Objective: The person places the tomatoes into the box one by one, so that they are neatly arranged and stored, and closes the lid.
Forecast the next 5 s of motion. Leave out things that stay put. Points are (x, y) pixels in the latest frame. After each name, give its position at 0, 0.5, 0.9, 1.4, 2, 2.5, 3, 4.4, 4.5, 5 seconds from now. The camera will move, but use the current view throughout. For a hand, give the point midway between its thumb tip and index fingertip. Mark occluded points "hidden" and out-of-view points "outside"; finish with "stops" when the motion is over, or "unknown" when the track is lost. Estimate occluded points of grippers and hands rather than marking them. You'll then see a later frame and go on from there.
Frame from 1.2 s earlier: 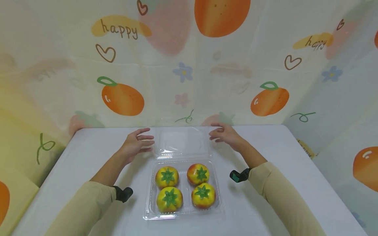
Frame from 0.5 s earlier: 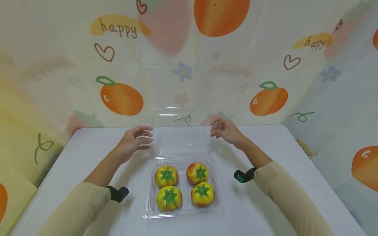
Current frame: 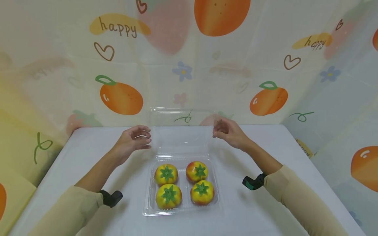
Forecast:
clear plastic clamshell box: (182, 163) (182, 168) (183, 170) (183, 174) (183, 176) stops
left hand: (148, 136) (147, 144) (146, 151) (146, 161) (146, 172) (145, 175) (146, 178) (146, 183) stops
right hand: (210, 132) (213, 140) (215, 150) (215, 164) (215, 177) (216, 181) (215, 182) stops

